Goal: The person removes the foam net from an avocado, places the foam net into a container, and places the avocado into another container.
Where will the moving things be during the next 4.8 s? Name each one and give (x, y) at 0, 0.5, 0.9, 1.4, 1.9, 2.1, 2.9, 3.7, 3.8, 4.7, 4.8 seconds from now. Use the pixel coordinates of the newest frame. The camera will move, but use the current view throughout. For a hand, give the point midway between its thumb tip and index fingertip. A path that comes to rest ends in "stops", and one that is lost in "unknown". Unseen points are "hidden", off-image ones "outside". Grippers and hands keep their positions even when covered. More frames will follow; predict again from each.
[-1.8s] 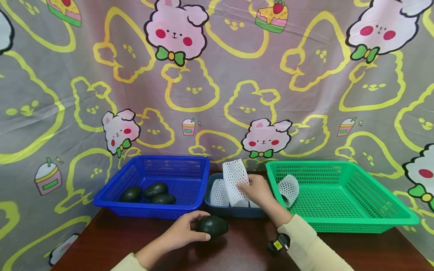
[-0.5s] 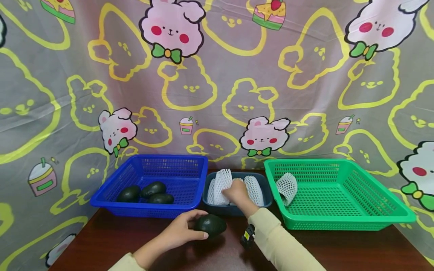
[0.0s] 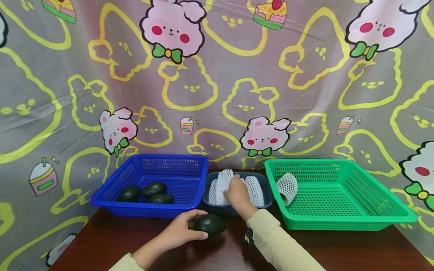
dark green avocado: (212, 224) (208, 224) (208, 223) (207, 213) (194, 189) (189, 182) (179, 174) (180, 181) (181, 182) (182, 188) (182, 188)
left hand: (208, 225) (206, 224) (204, 223) (201, 213) (186, 190) (181, 182) (176, 173) (179, 181) (179, 182) (177, 188) (177, 188)
right hand: (231, 184) (232, 182) (231, 180) (230, 180) (216, 188) (207, 192) (197, 199) stops

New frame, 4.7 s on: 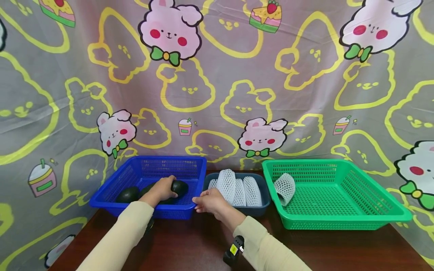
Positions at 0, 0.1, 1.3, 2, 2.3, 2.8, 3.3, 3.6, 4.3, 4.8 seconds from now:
left hand: (176, 189) (175, 189) (176, 181) (181, 180) (185, 179) (206, 181) (230, 189) (247, 198) (272, 207) (277, 204)
right hand: (194, 201) (193, 201) (193, 200) (210, 195) (221, 190) (250, 177) (269, 168) (281, 172) (292, 179) (290, 181)

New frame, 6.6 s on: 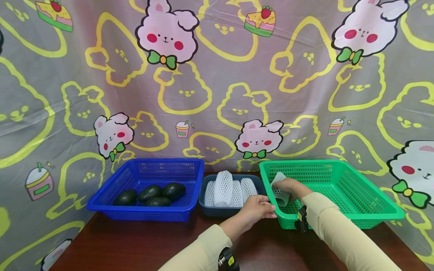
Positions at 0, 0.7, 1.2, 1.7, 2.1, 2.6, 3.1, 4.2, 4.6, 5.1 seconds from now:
white foam net: (280, 190) (280, 190) (280, 189) (280, 188) (278, 188) (277, 187) (280, 184) (276, 182) (274, 185) (265, 193)
dark green avocado: (280, 189) (280, 189) (280, 188) (280, 187) (279, 187) (278, 186) (281, 183) (277, 181) (273, 185) (265, 194)
left hand: (275, 205) (275, 205) (276, 205) (275, 205) (275, 205) (274, 205) (274, 204) (268, 207) (259, 211) (246, 212)
right hand: (279, 188) (278, 189) (279, 188) (279, 184) (278, 183) (278, 182) (281, 179) (276, 176) (271, 181) (263, 192)

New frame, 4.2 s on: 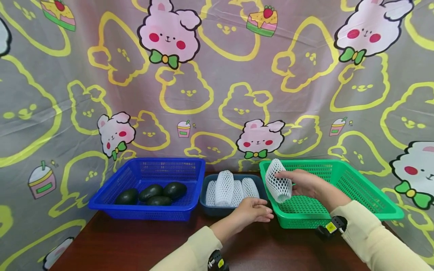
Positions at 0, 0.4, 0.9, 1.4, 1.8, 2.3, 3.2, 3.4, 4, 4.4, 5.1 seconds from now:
white foam net: (278, 181) (275, 186) (267, 195) (256, 210) (245, 221) (236, 233) (235, 235) (235, 235) (239, 233) stops
dark green avocado: (278, 181) (274, 185) (266, 194) (255, 210) (245, 221) (237, 233) (236, 235) (236, 235) (239, 233) stops
left hand: (269, 207) (261, 211) (247, 212) (232, 214) (224, 218) (216, 221) (218, 230) (220, 231) (221, 231) (224, 228) (229, 237)
right hand: (278, 176) (273, 181) (264, 192) (254, 207) (244, 220) (238, 234) (236, 236) (236, 236) (244, 233) stops

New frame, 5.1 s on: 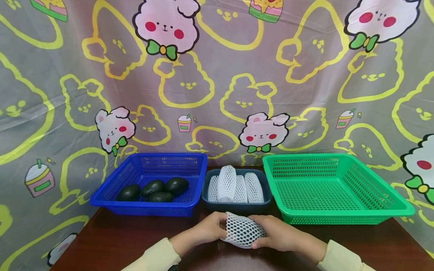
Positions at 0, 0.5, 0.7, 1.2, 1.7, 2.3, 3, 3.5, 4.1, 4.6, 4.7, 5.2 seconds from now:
white foam net: (243, 230) (243, 231) (243, 230) (242, 229) (242, 228) (241, 228) (239, 229) (246, 226) (253, 207) (246, 183) stops
dark green avocado: (242, 230) (241, 231) (240, 230) (234, 228) (225, 226) (221, 226) (219, 227) (217, 225) (215, 225) stops
left hand: (232, 234) (232, 235) (231, 235) (228, 232) (224, 225) (221, 225) (220, 227) (215, 225) (210, 223) stops
right hand: (247, 233) (248, 234) (249, 234) (249, 230) (252, 228) (248, 228) (242, 230) (250, 224) (257, 206) (253, 181) (252, 178) (252, 178)

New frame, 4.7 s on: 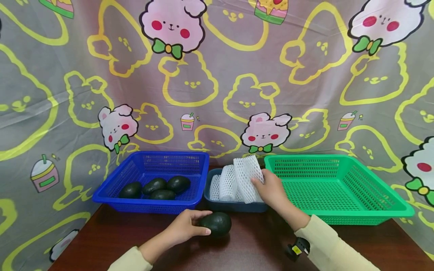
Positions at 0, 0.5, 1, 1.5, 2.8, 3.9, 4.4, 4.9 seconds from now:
dark green avocado: (216, 224) (216, 224) (216, 224) (216, 225) (211, 218) (184, 184) (183, 184) (185, 188)
right hand: (255, 178) (254, 177) (254, 181) (252, 181) (238, 174) (205, 190) (198, 195) (197, 195)

